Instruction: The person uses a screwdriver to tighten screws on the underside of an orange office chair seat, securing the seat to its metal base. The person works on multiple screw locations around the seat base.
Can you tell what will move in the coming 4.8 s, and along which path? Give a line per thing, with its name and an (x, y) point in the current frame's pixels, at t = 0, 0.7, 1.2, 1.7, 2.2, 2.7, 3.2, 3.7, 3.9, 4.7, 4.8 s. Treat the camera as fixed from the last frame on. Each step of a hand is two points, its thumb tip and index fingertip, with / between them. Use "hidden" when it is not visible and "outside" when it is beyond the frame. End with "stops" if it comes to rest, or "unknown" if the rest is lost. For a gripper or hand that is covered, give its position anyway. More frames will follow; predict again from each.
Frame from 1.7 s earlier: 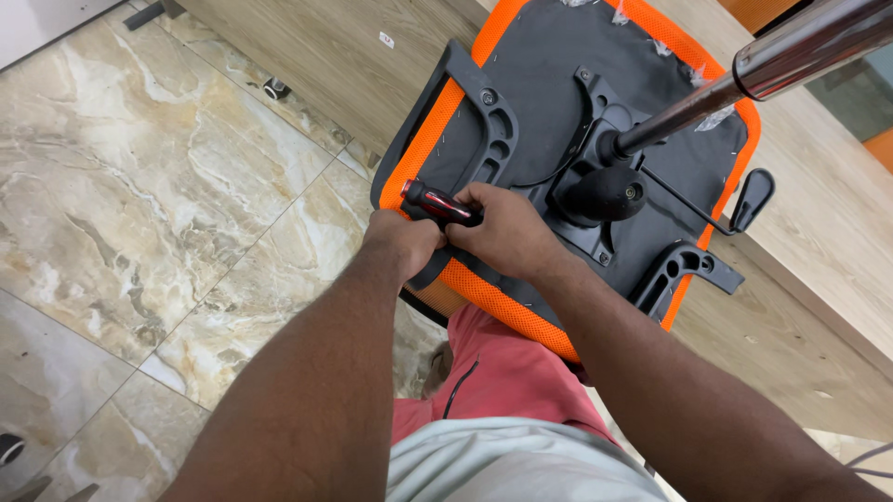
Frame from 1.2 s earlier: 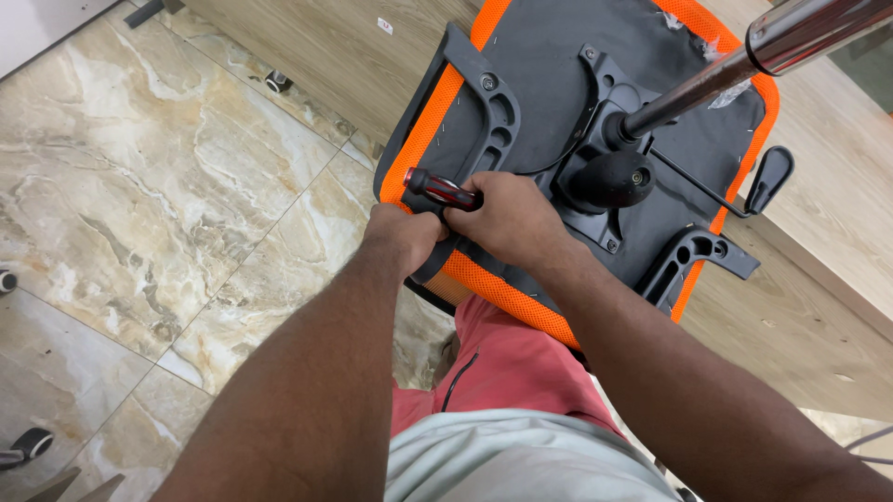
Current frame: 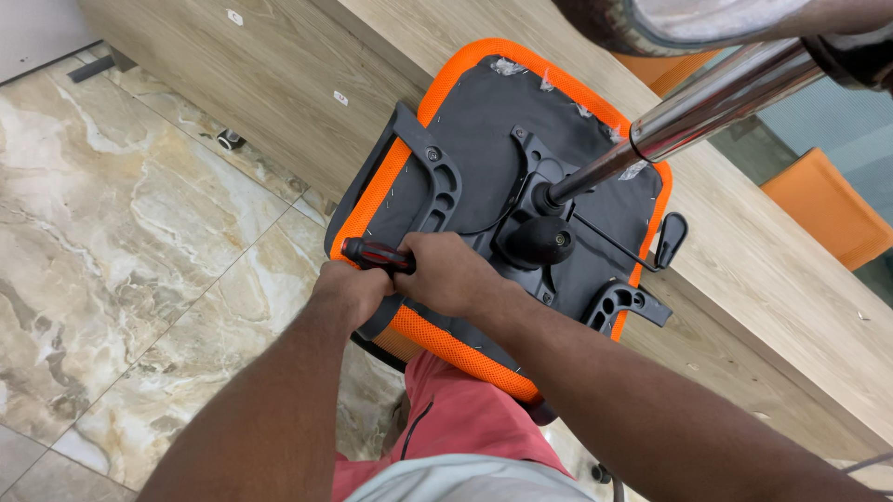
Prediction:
red and black screwdriver: (400, 262) (406, 261) (406, 264) (403, 265) (403, 263) (409, 259) (414, 265) (410, 263) (416, 260) (450, 278) (448, 278)
left hand: (387, 287)/(367, 280) (387, 289)/(362, 281) (388, 288)/(357, 284) (385, 287)/(356, 281) (388, 288)/(358, 282) (393, 277)/(350, 275) (389, 283)/(342, 275) (391, 283)/(354, 277) (390, 289)/(347, 279) (406, 281)/(401, 265) (396, 285)/(392, 267)
right hand: (397, 280)/(402, 265) (398, 280)/(414, 268) (398, 282)/(416, 270) (395, 283)/(412, 268) (398, 277)/(417, 272) (401, 276)/(411, 262) (403, 279)/(414, 267) (399, 278)/(408, 263) (402, 275)/(413, 265) (430, 263)/(427, 278) (429, 264)/(428, 279)

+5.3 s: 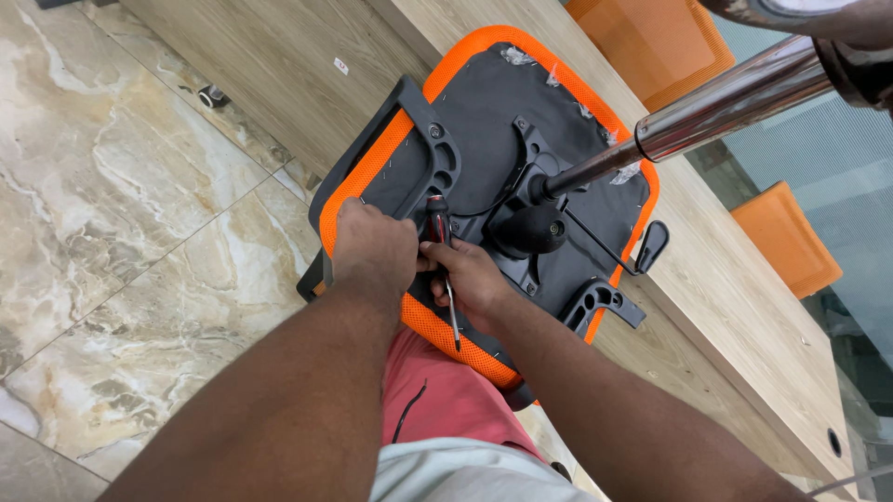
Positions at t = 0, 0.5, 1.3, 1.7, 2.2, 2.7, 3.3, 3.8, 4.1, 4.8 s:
orange office chair with chrome base: (497, 204) (503, 209) (499, 208) (498, 207) (502, 209) (504, 210) (498, 207) (486, 199) (483, 185) (488, 184)
red and black screwdriver: (444, 259) (454, 256) (464, 242) (464, 239) (470, 250) (469, 259) (479, 265) (475, 269) (480, 269) (471, 308)
small black bolt: hidden hidden (454, 227) (453, 226) (453, 220) (448, 246) (461, 252) hidden hidden hidden
left hand: (413, 261)/(386, 249) (406, 253)/(401, 241) (402, 252)/(382, 264) (394, 252)/(384, 263) (432, 205)/(424, 225) (421, 213)/(402, 229) (375, 246)/(316, 216) (383, 238)/(309, 215) (386, 220)/(316, 211) (414, 218)/(334, 204)
right hand: (427, 243)/(424, 259) (452, 232)/(440, 239) (474, 224)/(456, 225) (475, 220)/(458, 226) (471, 221)/(454, 231) (456, 237)/(455, 241) (462, 258)/(470, 250) (465, 256)/(468, 250) (473, 249)/(472, 253) (466, 275)/(458, 287)

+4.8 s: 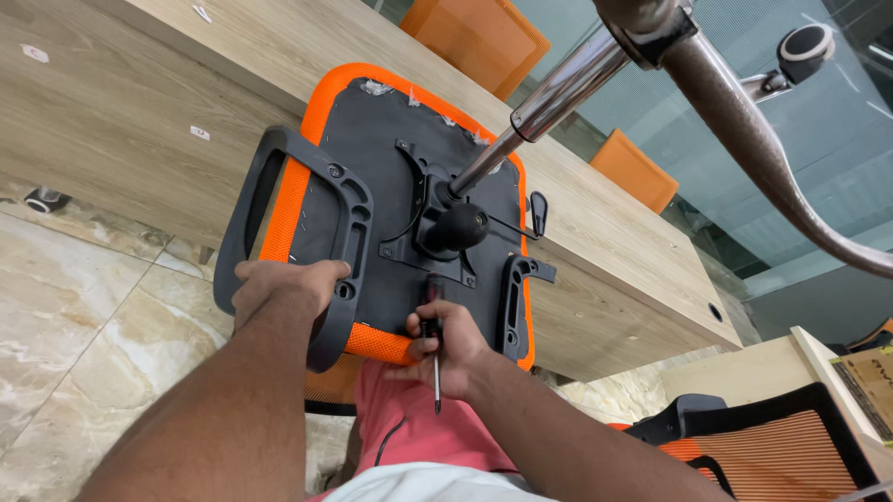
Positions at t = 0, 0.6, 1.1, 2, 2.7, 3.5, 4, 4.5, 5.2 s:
orange office chair with chrome base: (405, 212) (417, 217) (410, 223) (395, 220) (409, 232) (417, 243) (412, 231) (402, 231) (391, 224)
red and black screwdriver: (433, 332) (479, 321) (482, 332) (397, 389) (425, 399) (452, 428) (437, 421) (438, 402) (420, 342)
left hand: (346, 270)/(255, 287) (365, 261)/(273, 281) (355, 266)/(281, 289) (325, 276)/(273, 294) (361, 260)/(327, 279) (367, 203)/(334, 246) (365, 189)/(326, 243) (356, 199)/(310, 248) (351, 205)/(304, 247)
right hand: (416, 303)/(414, 318) (473, 295)/(477, 311) (482, 303)/(486, 314) (424, 342)/(407, 374) (449, 367)/(440, 385) (467, 396)/(467, 408) (453, 394)/(450, 401) (444, 378)/(442, 379) (416, 313)/(419, 324)

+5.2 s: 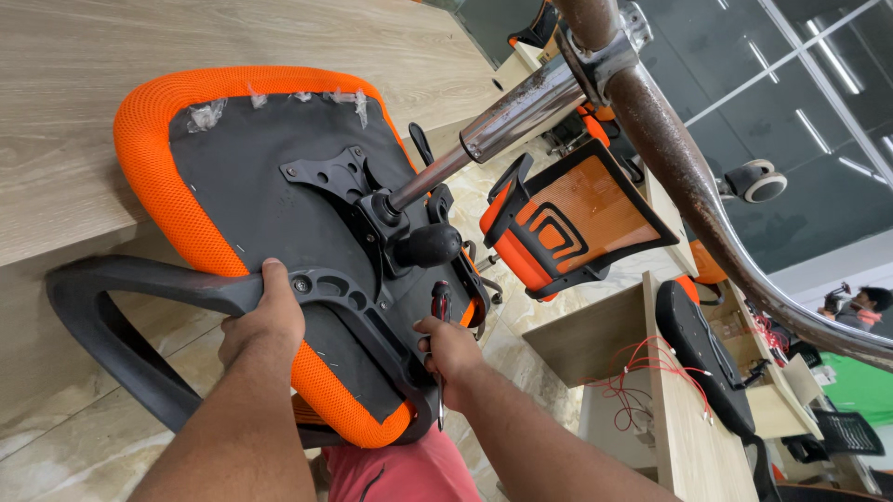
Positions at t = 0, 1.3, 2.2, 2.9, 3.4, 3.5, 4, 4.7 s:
red and black screwdriver: (440, 349) (416, 295) (395, 267) (387, 244) stops
left hand: (278, 266)/(242, 331) (286, 264)/(263, 318) (291, 275)/(276, 316) (296, 284)/(270, 314) (297, 288)/(265, 320) stops
right hand: (417, 325)/(424, 330) (396, 280)/(397, 294) (395, 236)/(383, 257) (382, 233)/(376, 233) (378, 259)/(376, 239) (381, 257)/(371, 236) (396, 226)/(394, 221) (410, 229)/(410, 224)

